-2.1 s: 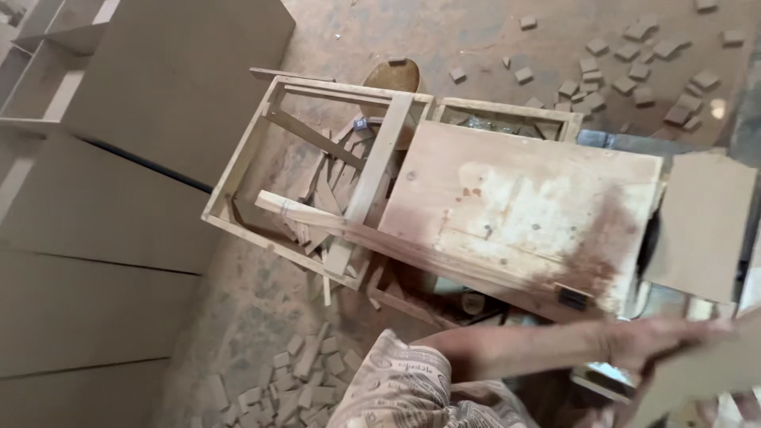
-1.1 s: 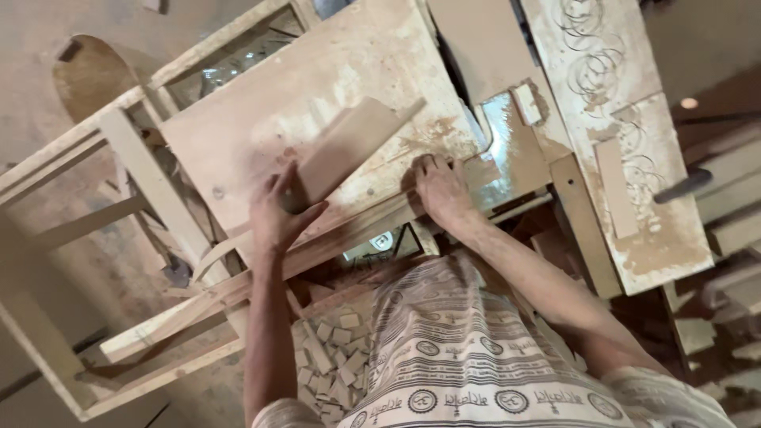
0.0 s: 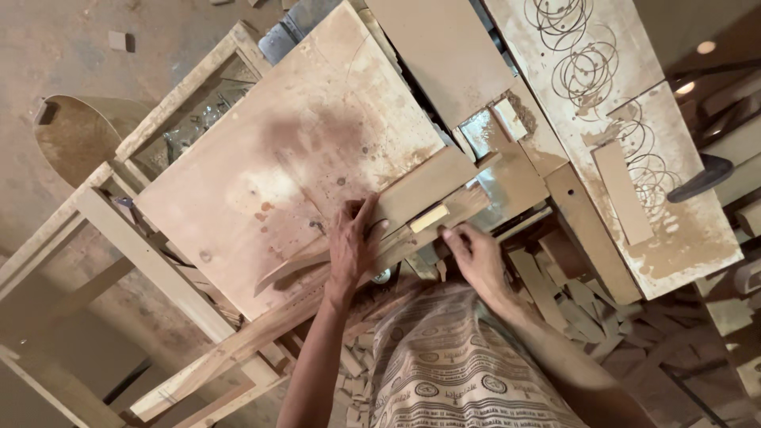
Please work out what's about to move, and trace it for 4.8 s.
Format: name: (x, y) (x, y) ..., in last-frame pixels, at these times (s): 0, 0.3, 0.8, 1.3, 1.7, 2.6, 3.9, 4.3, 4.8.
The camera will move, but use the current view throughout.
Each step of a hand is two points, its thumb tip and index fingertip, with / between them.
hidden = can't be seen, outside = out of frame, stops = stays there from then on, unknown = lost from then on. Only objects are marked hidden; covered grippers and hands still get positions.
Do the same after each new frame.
curved MDF board: (384, 210) (388, 203) (391, 197) (331, 138) (374, 207) (352, 151) (415, 191) (409, 191) (428, 185)
plywood saw sled with long wooden fence: (303, 172) (303, 167) (303, 161) (249, 107) (295, 173) (253, 131) (289, 187) stops
left hand: (385, 223)/(374, 193) (387, 224)/(378, 190) (384, 212)/(377, 182) (340, 150)/(327, 124) (369, 220)/(361, 195) (365, 140)/(356, 124) (405, 209)/(406, 182) (403, 201)/(402, 177) (436, 190)/(428, 161)
right hand: (447, 235)/(450, 234) (439, 231)/(437, 248) (433, 226)/(433, 244) (387, 159)/(388, 184) (430, 221)/(430, 240) (392, 167)/(397, 190) (433, 221)/(438, 238) (436, 225)/(440, 242) (434, 231)/(435, 249)

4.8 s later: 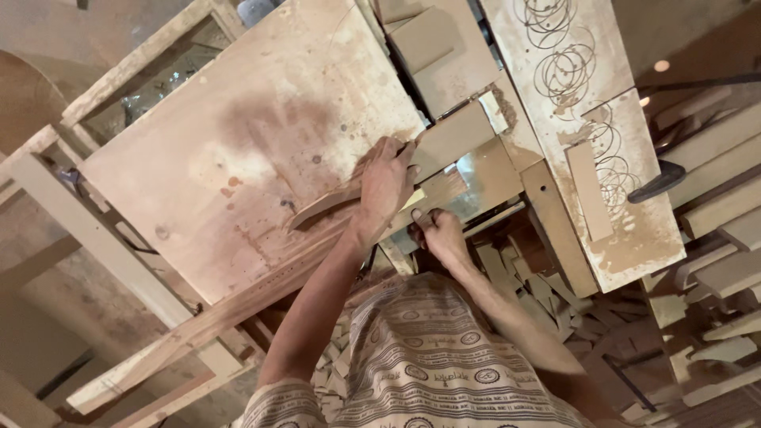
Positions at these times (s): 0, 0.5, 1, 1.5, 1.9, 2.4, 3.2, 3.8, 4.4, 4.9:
curved MDF board: (410, 164) (407, 166) (400, 153) (332, 113) (363, 163) (355, 170) (547, 98) (520, 84) (455, 42) outside
plywood saw sled with long wooden fence: (262, 155) (261, 154) (256, 146) (216, 87) (256, 142) stops
small square MDF block: (426, 38) (426, 38) (426, 38) (426, 38) (426, 38) (426, 38) (426, 38) (426, 38) (426, 38) outside
small square MDF block: hidden hidden hidden (433, 49) (433, 49) (433, 49) (433, 49) (433, 49) (433, 49) (422, 5)
left hand: (418, 170)/(412, 140) (418, 168)/(414, 142) (409, 154)/(405, 130) (373, 87)/(365, 68) (394, 154)/(392, 127) (354, 174)/(355, 157) (519, 157)/(538, 149) (204, 115)/(200, 106) (194, 45)/(179, 26) outside
right hand: (413, 212)/(414, 230) (412, 212)/(414, 231) (405, 199)/(407, 221) (371, 142)/(374, 164) (403, 184)/(408, 203) (402, 200)/(411, 213) (541, 222)/(545, 206) (597, 73)/(608, 60) (497, 26)/(507, 24) outside

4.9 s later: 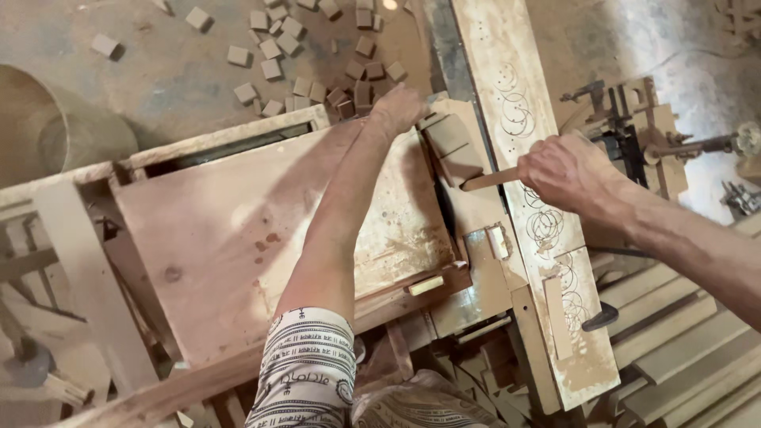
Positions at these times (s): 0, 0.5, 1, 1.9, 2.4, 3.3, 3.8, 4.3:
curved MDF board: (511, 175) (496, 62) (593, 252) hidden hidden hidden hidden hidden
long straight MDF strip: hidden hidden hidden hidden hidden hidden (422, 401) outside
thin MDF offcut: (426, 117) (348, 28) (551, 303) hidden hidden hidden hidden hidden
small square MDF block: (461, 163) (390, 32) hidden hidden hidden hidden hidden hidden
left hand: (415, 112)/(422, 113) (354, 59)/(349, 50) (562, 341)/(575, 329) (440, 353)/(437, 334) (490, 375)/(483, 358) (497, 382)/(494, 345) outside/(357, 409) outside
right hand: (542, 168)/(549, 162) (545, 92)/(555, 90) (578, 333)/(560, 322) (682, 356)/(680, 357) (555, 420)/(552, 418) outside (482, 375)/(471, 366) (375, 415)/(373, 412)

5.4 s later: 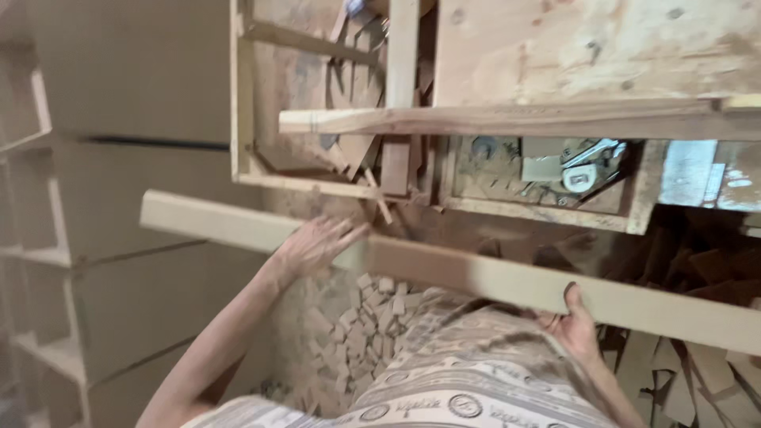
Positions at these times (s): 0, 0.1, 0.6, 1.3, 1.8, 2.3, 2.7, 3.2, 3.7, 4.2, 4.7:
plywood saw sled with long wooden fence: (594, 42) (594, 42) (594, 42) (594, 42) (594, 42) (594, 42) (594, 42) (594, 42) (629, 9) outside (614, 20)
long straight MDF strip: (458, 271) (463, 265) (498, 183) (518, 90) (509, 100) (529, 119) (526, 123) (517, 122) (549, 99) (526, 31) (509, 110)
left hand: (336, 274)/(364, 221) (346, 269)/(366, 213) (437, 174)/(438, 153) (438, 81)/(426, 82) (444, 99)/(428, 99) (434, 109)/(417, 88) (428, 111)/(414, 57) (431, 111)/(411, 60) (518, 165)/(552, 93) (539, 93)/(577, 18) (530, 125)/(546, 94)
right hand: (577, 282)/(541, 274) (585, 282)/(549, 270) (562, 197)/(545, 186) (576, 138)/(595, 123) (582, 113)/(615, 78) (581, 111)/(613, 84) (578, 107)/(603, 86) (593, 101)/(622, 82) (602, 109)/(632, 79) (626, 29)/outside (598, 126)/(624, 93)

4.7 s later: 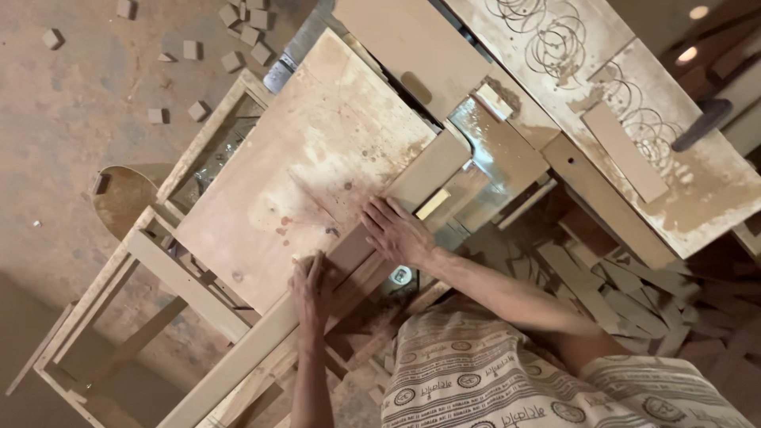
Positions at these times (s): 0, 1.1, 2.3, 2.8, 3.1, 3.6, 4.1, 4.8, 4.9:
plywood saw sled with long wooden fence: (312, 178) (312, 179) (306, 178) (305, 180) (295, 166) (290, 161) (310, 183) (242, 123) (253, 129)
long straight MDF strip: (312, 285) (319, 281) (302, 294) (324, 273) (313, 260) (291, 272) (330, 271) (245, 226) (254, 234)
left hand: (335, 274)/(323, 251) (344, 247)/(334, 232) (332, 257)/(323, 242) (355, 234)/(347, 222) (344, 222)/(335, 209) (331, 218)/(324, 207) (362, 233)/(352, 223) (302, 161)/(291, 149) (310, 168)/(299, 157)
right hand: (370, 239)/(361, 210) (376, 227)/(370, 199) (375, 224)/(367, 200) (378, 224)/(370, 201) (367, 211)/(357, 189) (358, 202)/(348, 182) (386, 227)/(375, 204) (313, 158)/(299, 136) (321, 163)/(307, 142)

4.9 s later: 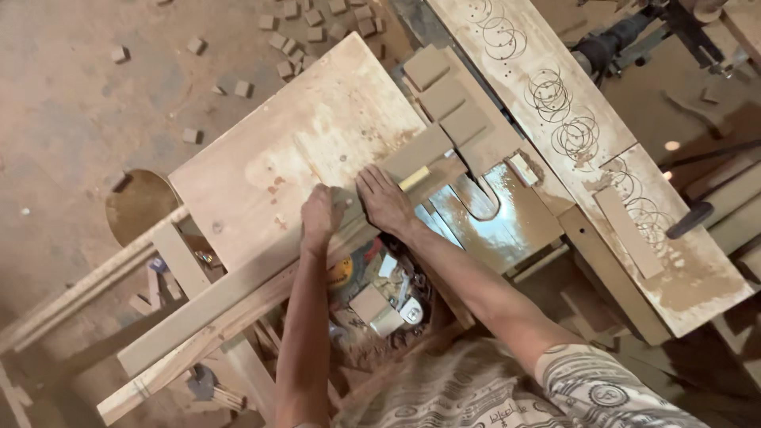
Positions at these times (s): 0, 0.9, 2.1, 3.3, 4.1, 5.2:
plywood saw sled with long wooden fence: (303, 158) (343, 213) (343, 215) (343, 213) (323, 183) (345, 216)
long straight MDF strip: (285, 247) (358, 287) (366, 283) (355, 292) (344, 252) (393, 263)
left hand: (349, 200)/(341, 188) (391, 255)/(389, 243) (384, 264)/(379, 250) (370, 280)/(361, 264) (368, 226)/(365, 214) (389, 256)/(385, 246)
right hand: (365, 196)/(357, 175) (409, 262)/(401, 237) (412, 263)/(401, 238) (414, 267)/(402, 240) (386, 230)/(376, 204) (412, 264)/(400, 239)

